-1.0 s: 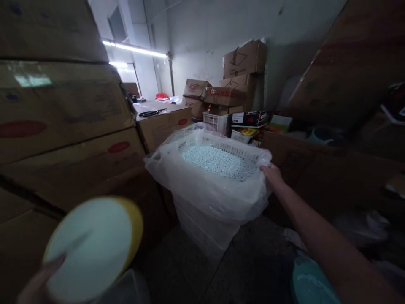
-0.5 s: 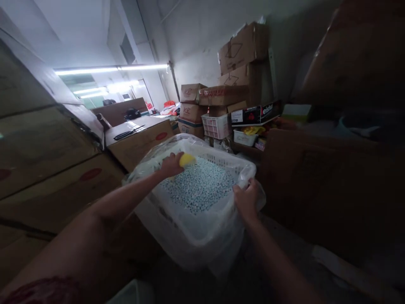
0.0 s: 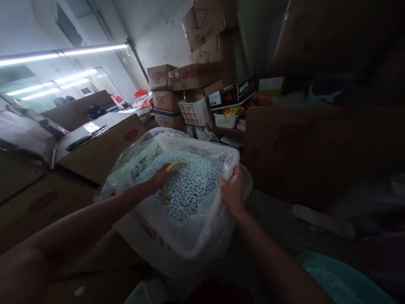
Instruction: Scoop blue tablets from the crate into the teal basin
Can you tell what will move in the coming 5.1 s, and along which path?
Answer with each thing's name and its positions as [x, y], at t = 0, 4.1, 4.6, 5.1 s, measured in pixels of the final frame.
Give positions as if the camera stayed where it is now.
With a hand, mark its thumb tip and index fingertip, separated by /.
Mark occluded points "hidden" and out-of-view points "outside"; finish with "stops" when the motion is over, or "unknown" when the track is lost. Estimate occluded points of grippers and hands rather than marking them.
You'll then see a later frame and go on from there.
left hand: [177, 172]/[175, 167] [176, 179]/[171, 172] [166, 174]/[174, 177] [151, 173]/[157, 170]

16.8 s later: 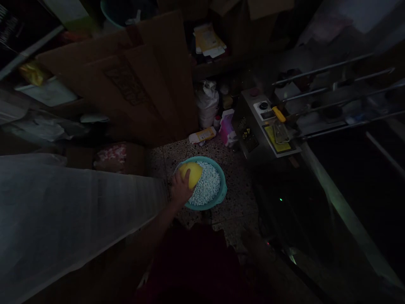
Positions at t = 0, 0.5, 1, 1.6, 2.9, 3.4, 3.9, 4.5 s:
yellow plastic bowl: [191, 174] [178, 169] hidden outside hidden [180, 196] [182, 186] [185, 175]
left hand: [195, 184]/[188, 170] [183, 181]/[168, 166] unknown

